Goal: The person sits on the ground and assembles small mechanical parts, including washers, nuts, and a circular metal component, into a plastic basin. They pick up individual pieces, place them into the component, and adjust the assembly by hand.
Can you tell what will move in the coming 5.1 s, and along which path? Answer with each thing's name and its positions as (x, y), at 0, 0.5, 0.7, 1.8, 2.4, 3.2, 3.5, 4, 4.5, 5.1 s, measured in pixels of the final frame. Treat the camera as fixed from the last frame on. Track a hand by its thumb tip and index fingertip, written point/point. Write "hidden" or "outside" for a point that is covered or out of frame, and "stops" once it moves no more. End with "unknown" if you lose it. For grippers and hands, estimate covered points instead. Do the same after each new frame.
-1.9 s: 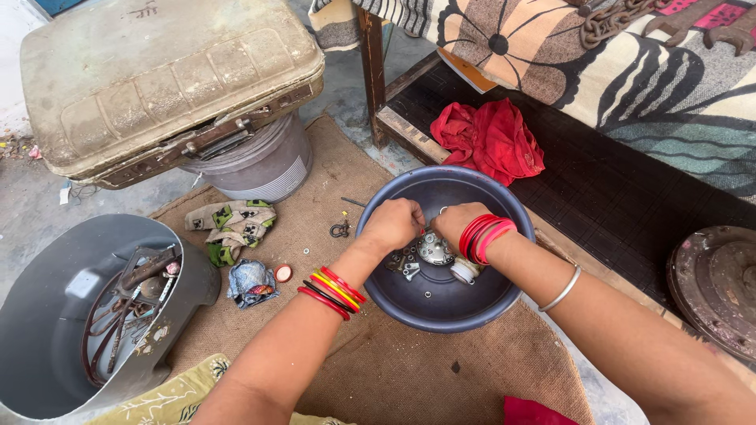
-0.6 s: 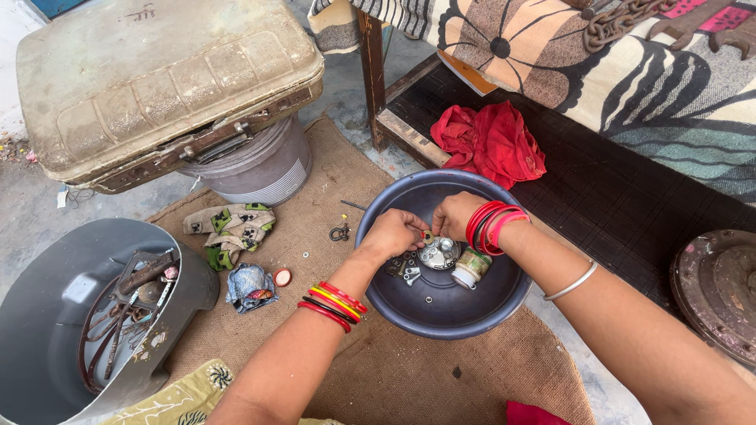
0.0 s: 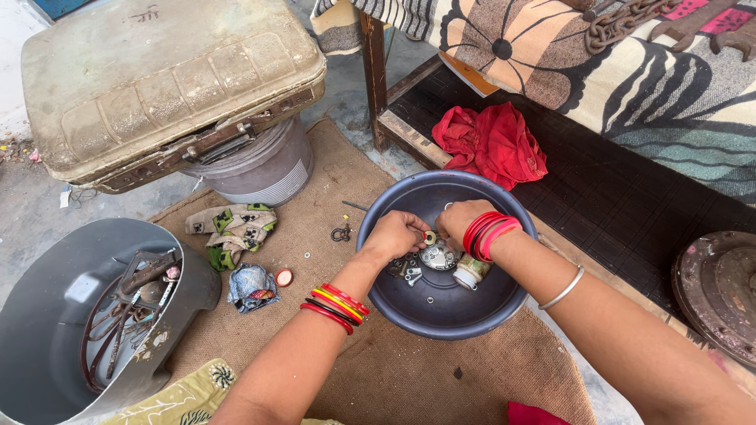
small round steel dish: (438, 254) (438, 254) (438, 254) (438, 254) (438, 254) (438, 254) (438, 254) (438, 254) (439, 249) (437, 226)
brass washer: (430, 237) (427, 230) (427, 228) (423, 224) (424, 223) (427, 225) (428, 229) (433, 239) hidden hidden
left hand: (423, 235)/(427, 233) (423, 228)/(424, 225) (421, 227)/(424, 224) (419, 223)/(422, 220) (419, 222)/(422, 220) (420, 225)/(423, 221) (426, 227)/(431, 222) (429, 240)/(431, 236) (422, 238)/(418, 226) (417, 216)/(416, 212)
right hand: (452, 246)/(449, 237) (448, 249)/(441, 237) (444, 242)/(442, 238) (451, 245)/(454, 239) (450, 244)/(453, 240) (448, 229)/(451, 227) (443, 229)/(443, 224) (449, 235)/(449, 232) (455, 232)/(456, 230) (451, 212)/(446, 206)

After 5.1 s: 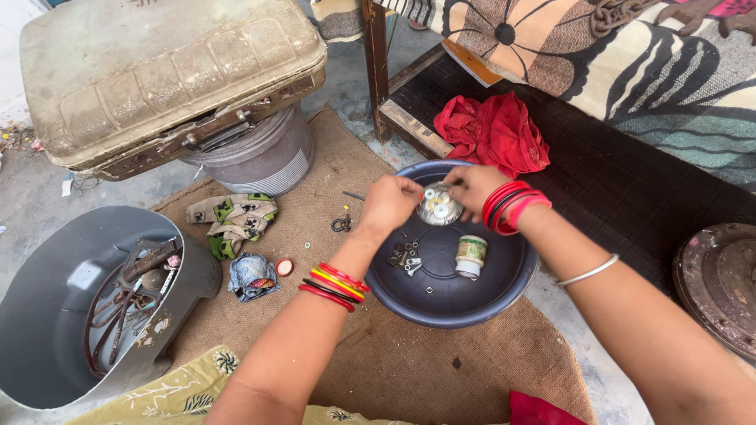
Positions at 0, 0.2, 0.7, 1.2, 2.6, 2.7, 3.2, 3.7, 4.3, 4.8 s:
small round steel dish: (439, 205) (446, 198) (454, 198) (482, 166) (522, 25) (522, 27) (533, 25) (518, 13) (515, 24) (512, 30)
silver washer: (441, 210) (441, 210) (441, 210) (441, 210) (441, 210) (441, 210) (441, 210) (441, 210) (490, 27) hidden
left hand: (418, 197)/(417, 193) (415, 184)/(419, 187) (441, 203)/(443, 185) (468, 167)/(478, 157) outside outside outside outside (493, 24)/outside (490, 21)/(494, 12)
right hand: (452, 193)/(447, 187) (457, 186)/(452, 180) (464, 185)/(458, 179) (493, 150)/(484, 147) (547, 27)/(536, 27) (544, 27)/(533, 28) (555, 30)/(544, 28) (543, 12)/(531, 15) (536, 24)/(526, 23) (532, 27)/(519, 27)

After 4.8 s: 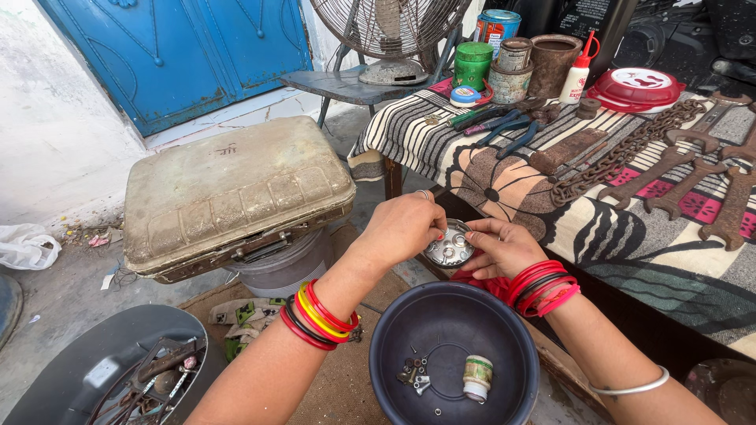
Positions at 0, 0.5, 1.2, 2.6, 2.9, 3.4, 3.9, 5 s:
left hand: (436, 234)/(438, 229) (437, 235)/(442, 226) (430, 243)/(439, 231) (434, 118)/(437, 119) (422, 122)/(426, 117) (423, 198)/(429, 191) (425, 243)/(422, 229) (431, 231)/(428, 226)

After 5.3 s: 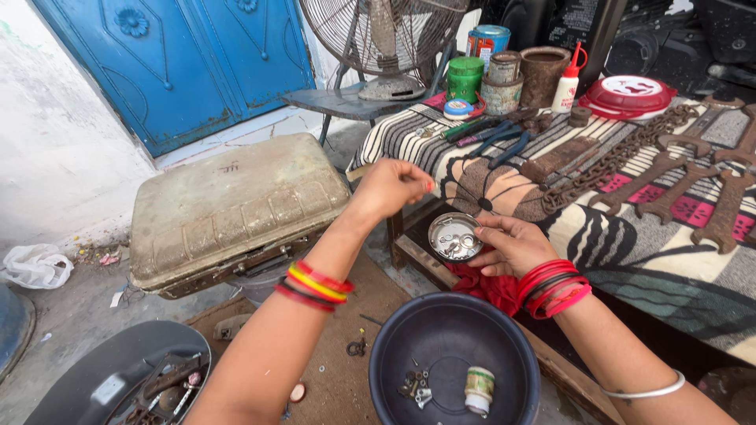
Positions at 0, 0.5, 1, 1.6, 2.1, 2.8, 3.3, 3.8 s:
left hand: (429, 184)/(428, 184) (432, 131)/(434, 132) (441, 150)/(445, 146) (445, 235)/(443, 232) (450, 246)/(446, 242) (454, 249)/(452, 247) (459, 248)/(456, 239) (433, 140)/(428, 141)

